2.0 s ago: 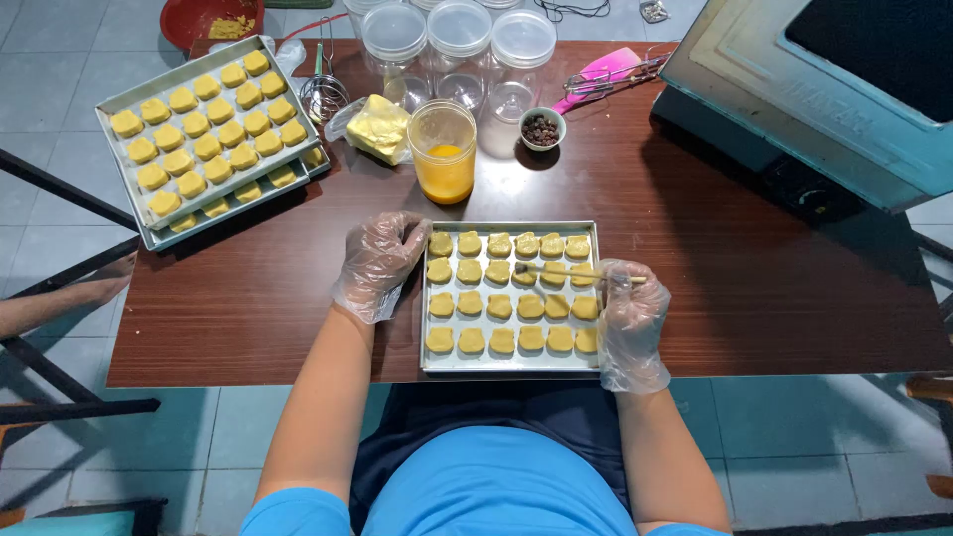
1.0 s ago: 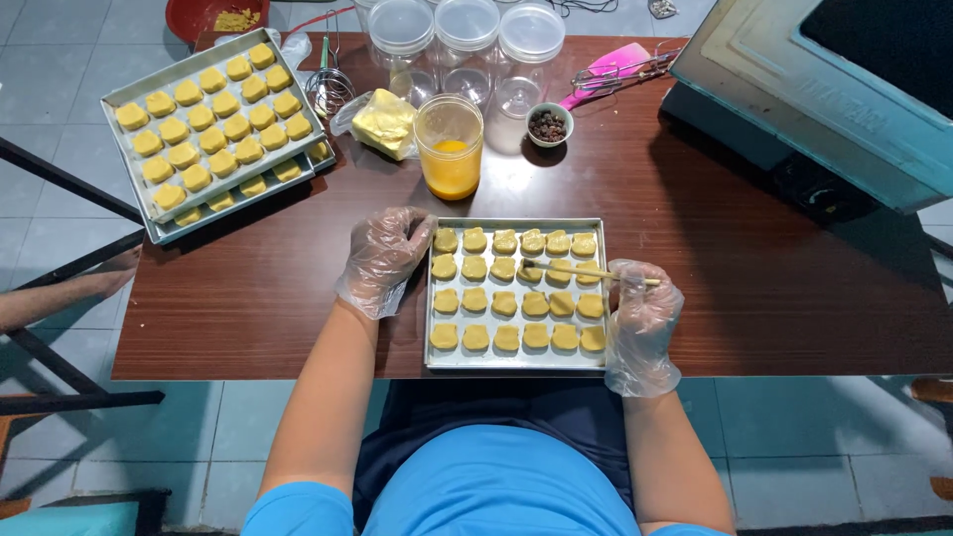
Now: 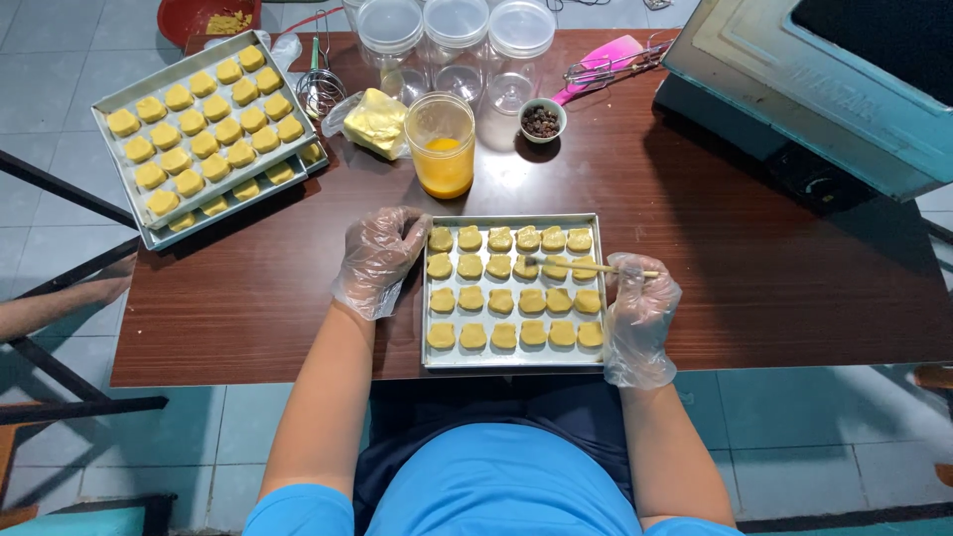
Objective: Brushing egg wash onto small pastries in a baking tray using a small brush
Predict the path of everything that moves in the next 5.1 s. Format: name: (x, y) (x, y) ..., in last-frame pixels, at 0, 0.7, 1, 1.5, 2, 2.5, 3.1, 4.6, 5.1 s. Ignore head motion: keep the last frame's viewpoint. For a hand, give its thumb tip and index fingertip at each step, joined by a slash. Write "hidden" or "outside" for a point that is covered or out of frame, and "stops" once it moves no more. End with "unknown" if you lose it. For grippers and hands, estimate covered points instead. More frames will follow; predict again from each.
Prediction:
right hand: (628, 257)/(615, 268) (638, 258)/(628, 267) (639, 258)/(624, 266) (641, 256)/(625, 269) (647, 257)/(628, 269) (636, 255)/(624, 269) (625, 256)/(620, 271) (640, 255)/(625, 266) (625, 256)/(610, 269)

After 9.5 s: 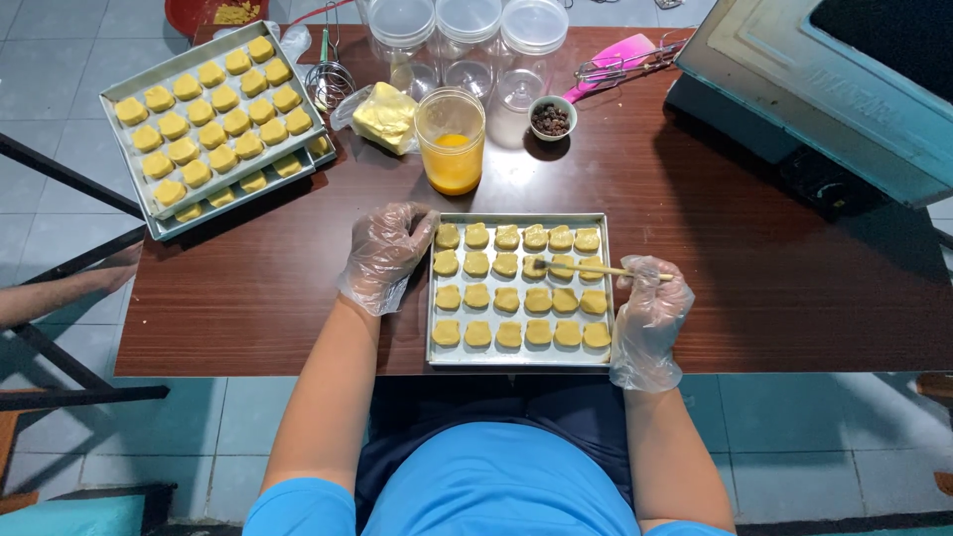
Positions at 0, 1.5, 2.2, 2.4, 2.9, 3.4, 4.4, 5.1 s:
small wooden-handled pastry brush: (603, 270) (570, 264) (548, 277) (548, 278) (542, 270) (525, 281) (660, 253) (655, 269)
right hand: (645, 259)/(628, 267) (595, 272)/(594, 277) (574, 286)/(571, 280) (574, 286)/(572, 278) (559, 276)/(565, 273) (528, 292)/(535, 291) (705, 252)/(693, 259) (701, 261)/(685, 270)

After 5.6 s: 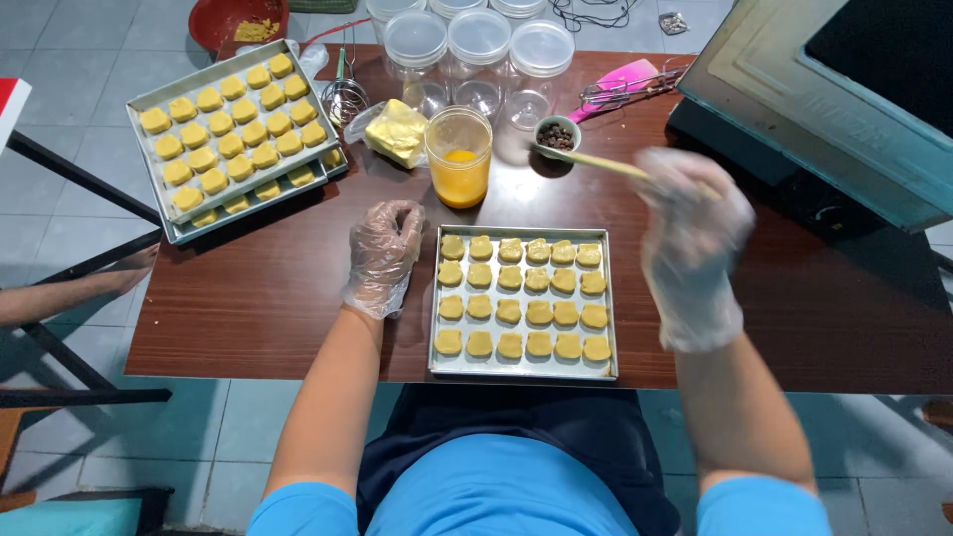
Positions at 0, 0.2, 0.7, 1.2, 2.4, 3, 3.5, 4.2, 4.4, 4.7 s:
small wooden-handled pastry brush: (622, 168) (490, 124) (466, 137) (468, 135) (483, 94) (499, 82) (500, 66) (484, 108) (486, 117) (487, 116)
left hand: (418, 209)/(416, 210) (414, 211)/(417, 210) (427, 213)/(425, 189) (426, 214)/(430, 188) (421, 209)/(427, 208) (420, 212)/(428, 193) (423, 214)/(430, 194) (422, 209)/(430, 198) (419, 211)/(429, 193) (422, 207)/(427, 203)
right hand: (669, 187)/(660, 175) (485, 109)/(486, 107) (464, 133)/(469, 133) (465, 130)/(465, 131) (494, 57)/(492, 75) (514, 42)/(514, 53) (514, 23)/(517, 34) (487, 62)/(498, 94) (493, 67)/(505, 102) (498, 63)/(510, 97)

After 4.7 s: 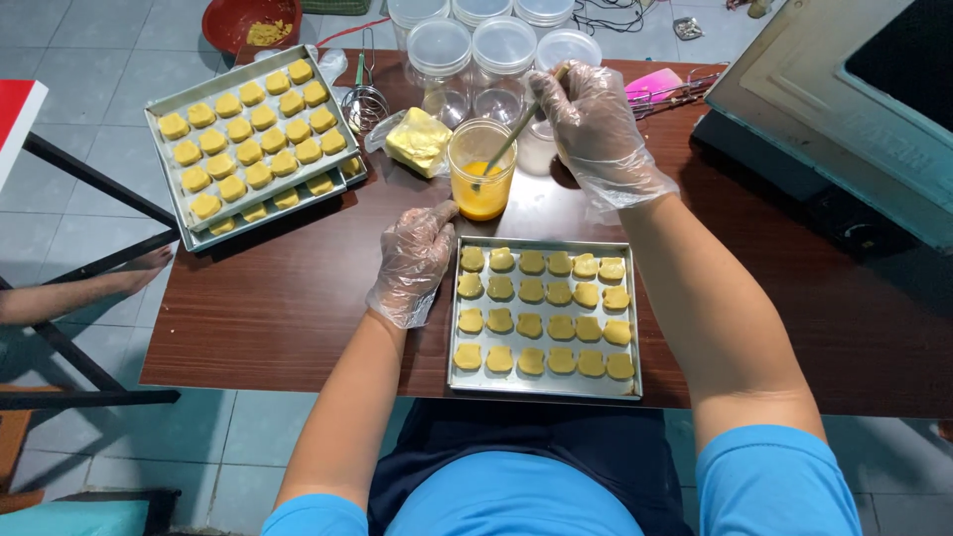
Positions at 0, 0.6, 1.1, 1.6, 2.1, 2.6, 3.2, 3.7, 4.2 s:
small wooden-handled pastry brush: (520, 128) (536, 120) (528, 133) (530, 128) (596, 155) (661, 262) (643, 277) stops
left hand: (446, 218)/(451, 214) (447, 220)/(453, 212) (446, 224)/(456, 205) (445, 226)/(455, 206) (452, 227)/(458, 208) (437, 217)/(441, 203) (435, 217)/(431, 205) stops
right hand: (533, 74)/(544, 109) (566, 70)/(563, 92) (541, 82)/(550, 113) (553, 74)/(549, 105) (648, 117)/(637, 141) (713, 237)/(698, 251) (681, 256)/(670, 265) stops

